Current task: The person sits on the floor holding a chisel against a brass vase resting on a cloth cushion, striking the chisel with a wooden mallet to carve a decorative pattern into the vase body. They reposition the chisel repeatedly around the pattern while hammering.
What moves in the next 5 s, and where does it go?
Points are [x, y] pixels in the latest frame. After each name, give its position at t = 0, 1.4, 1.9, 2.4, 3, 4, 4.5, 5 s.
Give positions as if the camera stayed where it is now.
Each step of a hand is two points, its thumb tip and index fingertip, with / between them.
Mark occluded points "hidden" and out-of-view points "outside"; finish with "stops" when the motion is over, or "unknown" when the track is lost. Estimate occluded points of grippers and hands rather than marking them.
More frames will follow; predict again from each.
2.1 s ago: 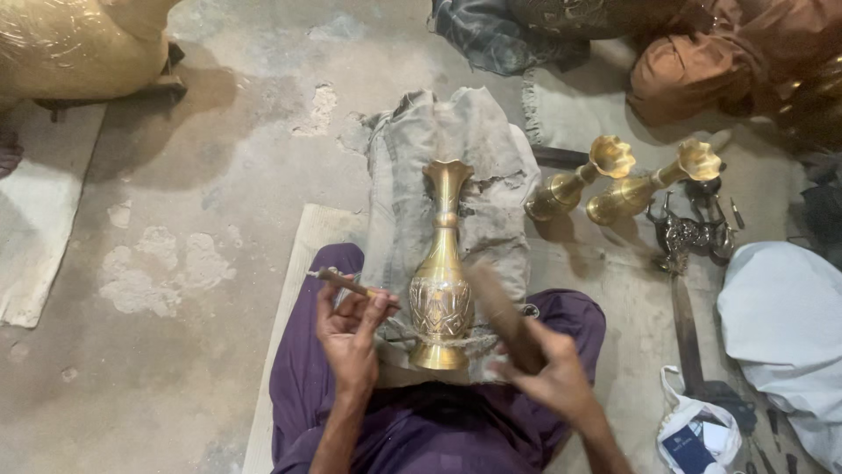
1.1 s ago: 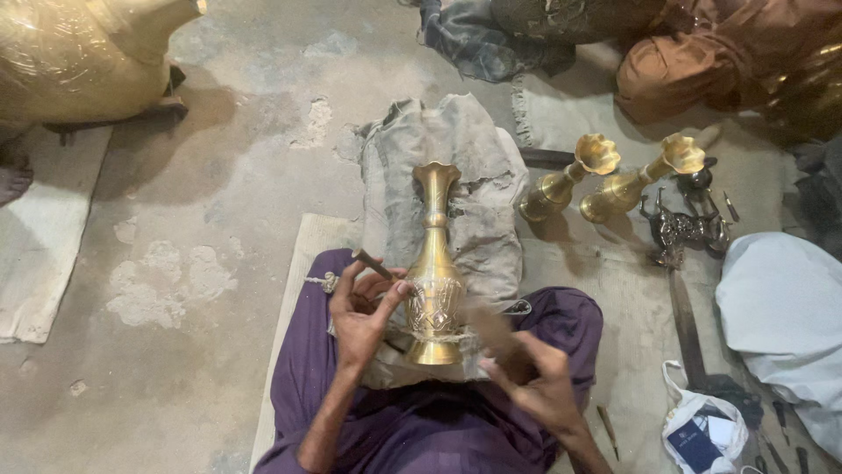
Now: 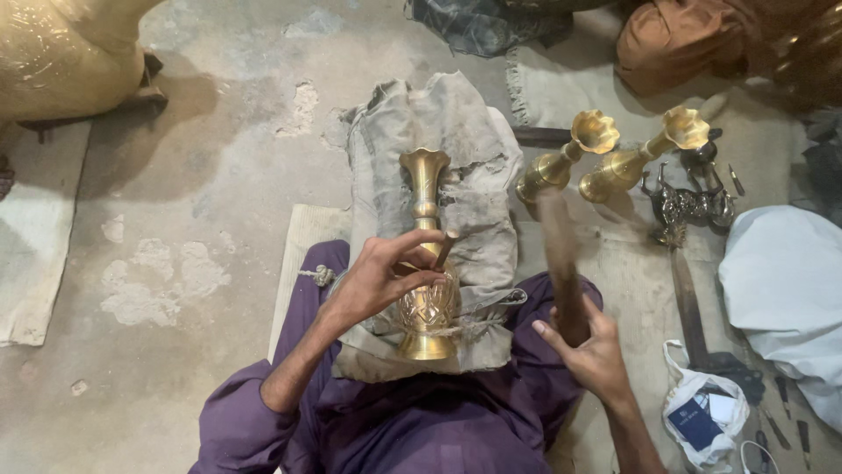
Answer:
wooden mallet stick: [563, 270] [556, 248] [559, 248] [584, 242] [563, 263] stops
right hand: [538, 327]/[552, 301] [595, 286]/[584, 226] [599, 283]/[588, 230] [593, 285]/[607, 223] [609, 295]/[577, 244] [608, 286]/[583, 236] [603, 280]/[576, 236] [612, 296]/[575, 237]

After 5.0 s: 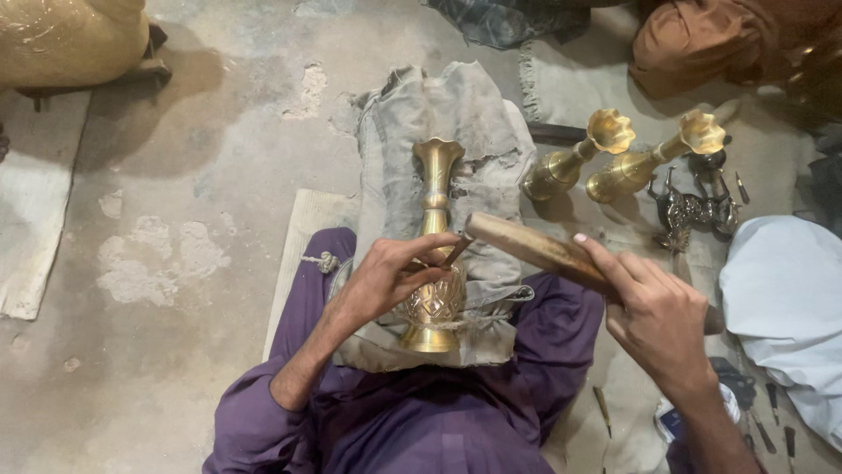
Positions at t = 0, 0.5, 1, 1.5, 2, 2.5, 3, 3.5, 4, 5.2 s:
metal chisel: [457, 252] [456, 252] [455, 252] [455, 252] [453, 256] [453, 256] [428, 242] [450, 237] [461, 246] [461, 251]
wooden mallet stick: [571, 265] [575, 264] [573, 265] [622, 245] [582, 263] [569, 268] [573, 284] [604, 291] [572, 250] [571, 248]
left hand: [444, 276]/[460, 235] [445, 274]/[460, 232] [444, 279]/[457, 236] [442, 276]/[455, 235] [443, 280]/[457, 238] [443, 280]/[458, 238] [429, 259]/[434, 224] [444, 270]/[450, 225] [447, 276]/[465, 234] [445, 280]/[464, 238]
right hand: [615, 298]/[583, 236] [620, 288]/[590, 239] [622, 294]/[587, 241] [604, 283]/[636, 223] [633, 282]/[601, 235] [625, 297]/[597, 245] [606, 321]/[600, 271] [513, 332]/[529, 318] [560, 307]/[571, 277] [597, 289]/[598, 248]

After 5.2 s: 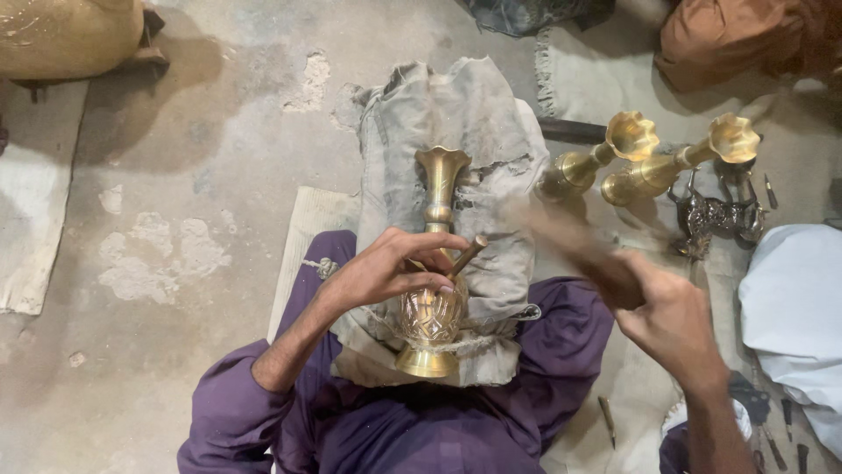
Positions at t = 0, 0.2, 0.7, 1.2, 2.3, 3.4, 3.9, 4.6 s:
wooden mallet stick: [584, 254] [626, 232] [617, 236] [603, 243] [620, 245] [603, 247] [618, 240] [608, 239]
right hand: [610, 298]/[613, 255] [598, 287]/[618, 266] [598, 290]/[614, 257] [608, 287]/[618, 251] [603, 281]/[621, 241] [599, 295]/[621, 249] [607, 284]/[636, 232] [611, 288]/[627, 236]

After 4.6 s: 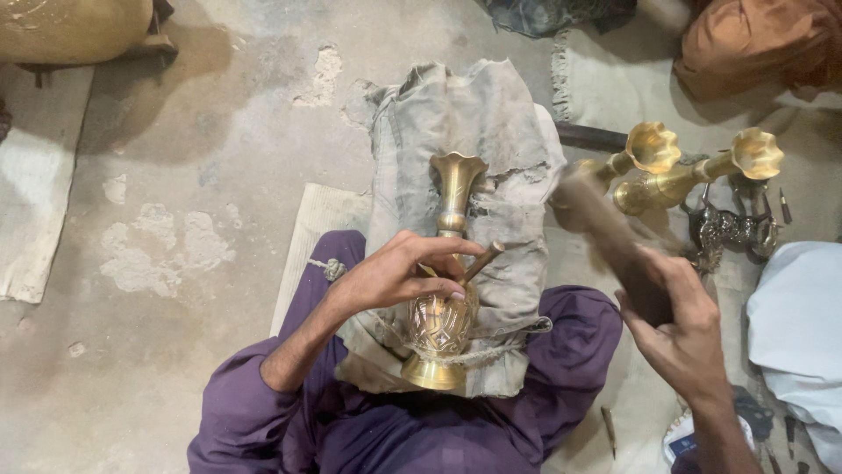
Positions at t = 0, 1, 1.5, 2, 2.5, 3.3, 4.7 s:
wooden mallet stick: [621, 250] [604, 265] [591, 262] [588, 275] [586, 276] [591, 274] [595, 273]
right hand: [622, 299]/[642, 248] [625, 301]/[629, 248] [620, 312]/[625, 252] [621, 314]/[608, 259] [623, 306]/[605, 258] [632, 306]/[614, 254] [633, 304]/[615, 255]

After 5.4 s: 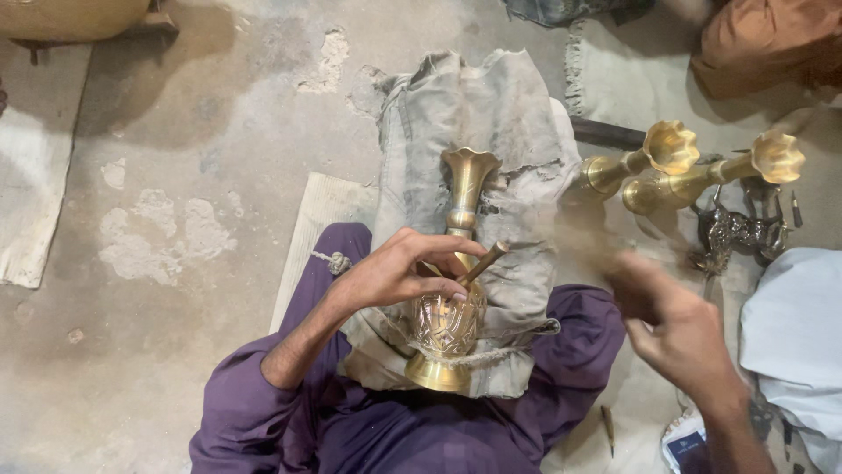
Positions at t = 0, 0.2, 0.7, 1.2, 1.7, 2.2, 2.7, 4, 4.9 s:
wooden mallet stick: [610, 261] [612, 256] [599, 274] [647, 237] [645, 243] [653, 237] [630, 255] [627, 251] [650, 238]
right hand: [633, 316]/[623, 254] [645, 298]/[643, 244] [643, 303]/[619, 256] [630, 296]/[658, 235] [620, 299]/[637, 255] [625, 297]/[644, 249] [628, 301]/[648, 241] [640, 297]/[646, 240] [633, 291]/[635, 246]

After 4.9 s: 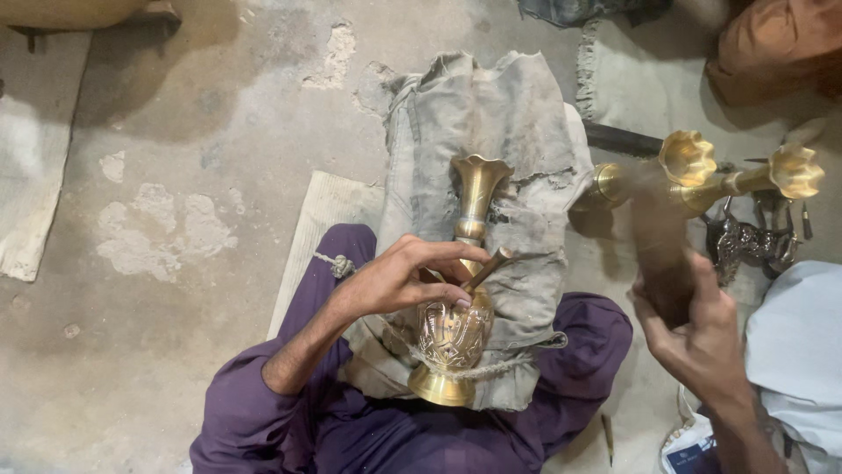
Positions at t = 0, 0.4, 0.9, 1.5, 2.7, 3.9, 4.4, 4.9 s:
metal chisel: [484, 271] [485, 272] [484, 273] [484, 270] [422, 223] [453, 232] [485, 241] [484, 246]
wooden mallet stick: [660, 248] [612, 274] [612, 269] [614, 275] [571, 335] [630, 369] [627, 270] [581, 255]
left hand: [466, 301]/[491, 256] [468, 301]/[492, 255] [466, 301]/[491, 256] [464, 300]/[488, 255] [431, 249]/[425, 205] [453, 268]/[454, 221] [471, 277]/[489, 227] [468, 281]/[491, 232]
right hand: [640, 301]/[645, 256] [653, 306]/[636, 254] [649, 311]/[629, 254] [657, 310]/[642, 256] [528, 389]/[546, 358] [523, 365]/[548, 353] [590, 319]/[610, 285] [592, 304]/[607, 246]

